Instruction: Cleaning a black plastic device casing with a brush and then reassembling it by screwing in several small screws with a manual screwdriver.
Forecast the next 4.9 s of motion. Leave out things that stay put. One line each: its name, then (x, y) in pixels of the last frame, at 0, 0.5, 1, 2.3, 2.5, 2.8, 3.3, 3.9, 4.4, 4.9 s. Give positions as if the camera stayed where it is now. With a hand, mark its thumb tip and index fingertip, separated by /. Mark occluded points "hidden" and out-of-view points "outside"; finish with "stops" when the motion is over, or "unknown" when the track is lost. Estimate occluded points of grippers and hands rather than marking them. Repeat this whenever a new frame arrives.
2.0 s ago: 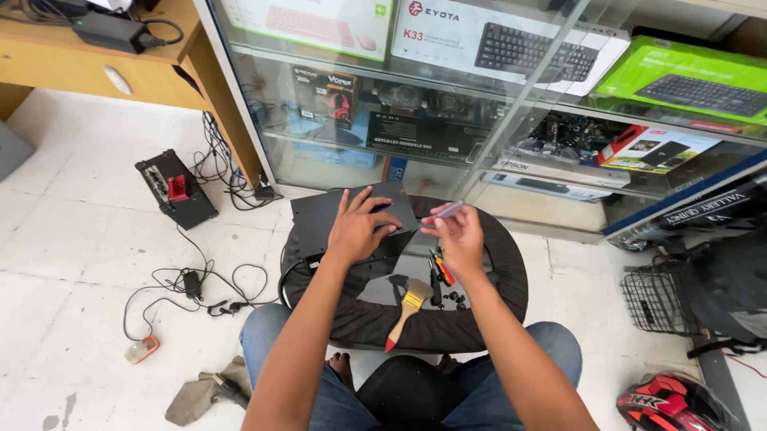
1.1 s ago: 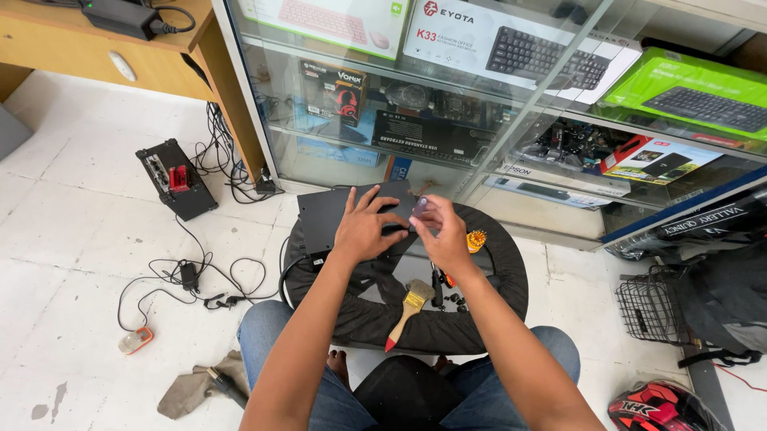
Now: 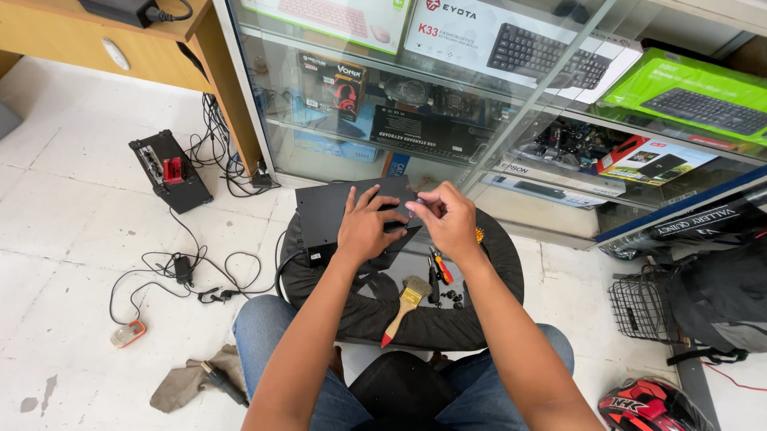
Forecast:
left hand: (404, 233)/(405, 223) (403, 232)/(405, 222) (403, 232)/(404, 223) (412, 229)/(416, 175) (374, 244)/(370, 183) stops

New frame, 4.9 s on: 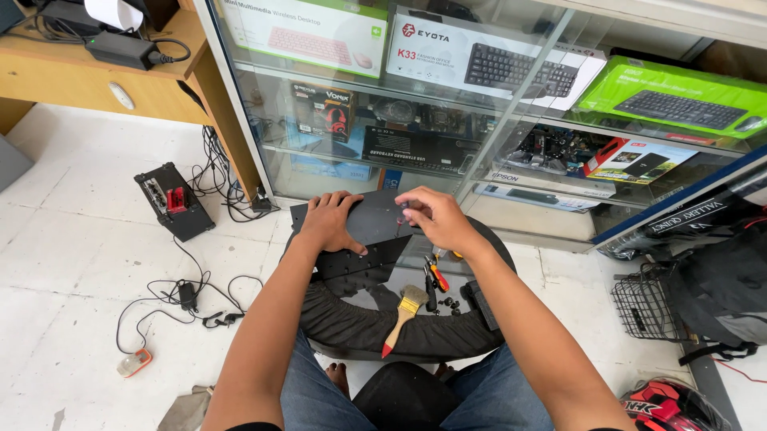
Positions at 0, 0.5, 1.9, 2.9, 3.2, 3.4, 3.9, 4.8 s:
small clear-handled screwdriver: (405, 213) (405, 214) (406, 213) (453, 208) (451, 210) (427, 227) (461, 275) (442, 301)
left hand: (364, 250)/(362, 197) (364, 252)/(361, 198) (364, 252)/(362, 197) (413, 228)/(394, 196) (414, 228)/(388, 189) (412, 241)/(387, 195) (323, 262)/(313, 212) (326, 271)/(299, 209)
right hand: (405, 211)/(399, 204) (401, 213)/(397, 206) (402, 212)/(402, 202) (463, 186)/(460, 180) (440, 200)/(440, 200) (411, 225)/(417, 222) (456, 277)/(456, 275) (439, 310)/(442, 305)

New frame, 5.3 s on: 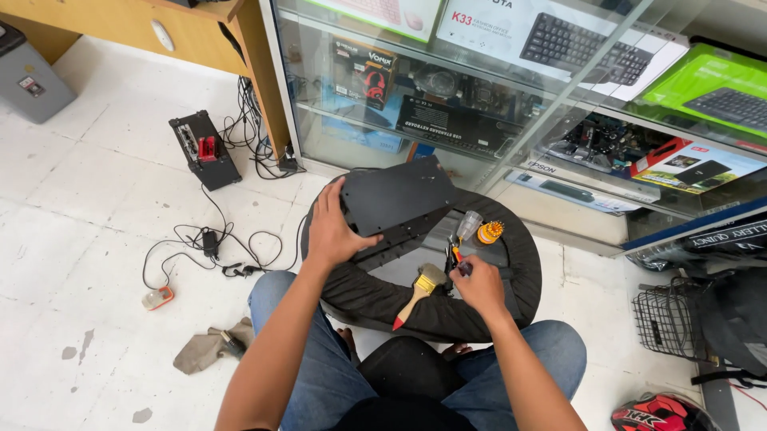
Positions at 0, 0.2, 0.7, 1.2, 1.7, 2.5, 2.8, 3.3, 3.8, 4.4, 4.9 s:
small clear-handled screwdriver: (461, 266) (446, 263) (393, 239) (394, 244) (392, 240) (412, 225) (412, 216) (394, 214) (371, 223) (385, 223) (384, 225)
left hand: (380, 236)/(342, 176) (385, 248)/(341, 195) (378, 253)/(342, 198) (377, 249)/(337, 200) (377, 251)/(339, 202) (382, 249)/(352, 209) (386, 241)/(375, 236) stops
right hand: (456, 272)/(459, 267) (439, 263)/(438, 256) (386, 240)/(381, 234) (389, 249)/(386, 239) (385, 243)/(382, 238) (398, 223)/(398, 214) (411, 205)/(409, 192) (389, 214)/(386, 200) (368, 228)/(358, 208) (387, 222)/(369, 212) (376, 222)/(369, 207)

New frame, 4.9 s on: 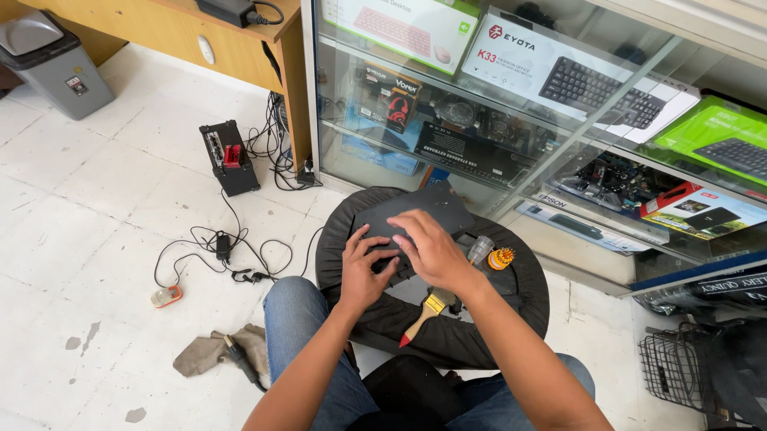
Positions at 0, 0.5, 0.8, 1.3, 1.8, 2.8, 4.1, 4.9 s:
small clear-handled screwdriver: (404, 240) (403, 242) (405, 235) (407, 238) (406, 236) (407, 241) (409, 229) (429, 224)
left hand: (396, 257)/(397, 254) (396, 257)/(397, 253) (397, 257)/(395, 254) (397, 259)/(397, 251) (397, 260)/(396, 251) (399, 258)/(396, 253) (395, 250)/(392, 246) (365, 227)/(367, 218)
right hand: (396, 237)/(390, 222) (402, 240)/(392, 227) (402, 237)/(397, 228) (401, 236)/(400, 231) (403, 232)/(397, 225) (405, 239)/(393, 228) (415, 228)/(413, 211) (444, 217)/(451, 199)

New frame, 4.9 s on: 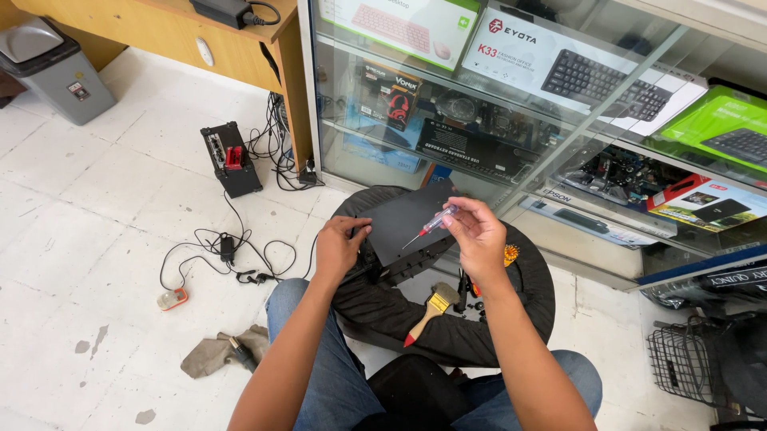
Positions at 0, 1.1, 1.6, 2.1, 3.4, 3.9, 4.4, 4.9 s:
small clear-handled screwdriver: (431, 225) (378, 204) (373, 204) (373, 205) (374, 204) (372, 208) (375, 201) (372, 200)
left hand: (367, 228)/(369, 219) (366, 229)/(363, 220) (364, 227)/(362, 221) (363, 229)/(363, 221) (376, 221)/(368, 180) (375, 229)/(371, 183) (377, 221)/(370, 178) (377, 220)/(368, 176)
right hand: (446, 218)/(453, 199) (384, 198)/(385, 183) (369, 200)/(378, 189) (371, 195)/(382, 193) (366, 203)/(375, 199) (368, 204)/(377, 199) (371, 202)/(378, 196) (368, 194)/(374, 189)

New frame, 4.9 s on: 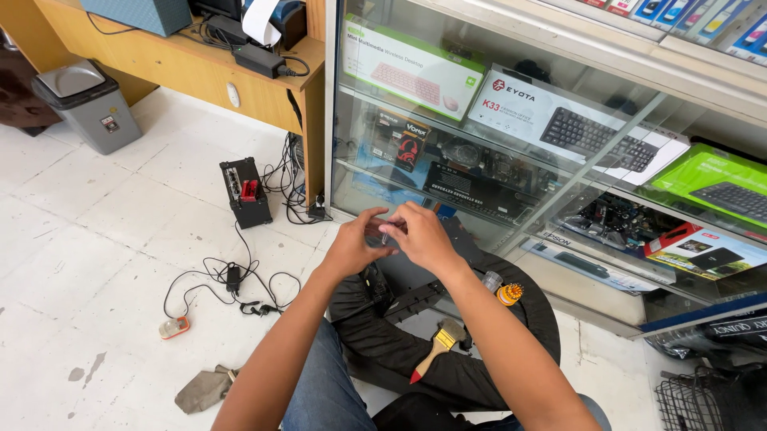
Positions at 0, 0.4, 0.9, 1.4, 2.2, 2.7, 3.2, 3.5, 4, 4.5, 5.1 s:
small clear-handled screwdriver: (389, 232) (388, 232) (390, 233) (481, 230) hidden hidden (494, 278) (490, 273) (488, 279) (530, 322) hidden
left hand: (393, 251)/(386, 210) (385, 247)/(383, 218) (391, 247)/(384, 224) (420, 302)/(379, 236) (410, 300)/(382, 243) (408, 301)/(369, 238) (401, 313)/(364, 252) (408, 311)/(369, 258) (421, 297)/(381, 243) (417, 291)/(382, 242) (407, 287)/(390, 259)
right hand: (387, 227)/(392, 223) (382, 230)/(381, 226) (386, 234)/(384, 227) (484, 206)/(476, 198) (423, 297)/(395, 239) (435, 290)/(436, 248) (483, 271)/(489, 261) (479, 264)/(483, 257) (471, 275)/(486, 260) (519, 320)/(519, 316) (486, 344)/(485, 342)

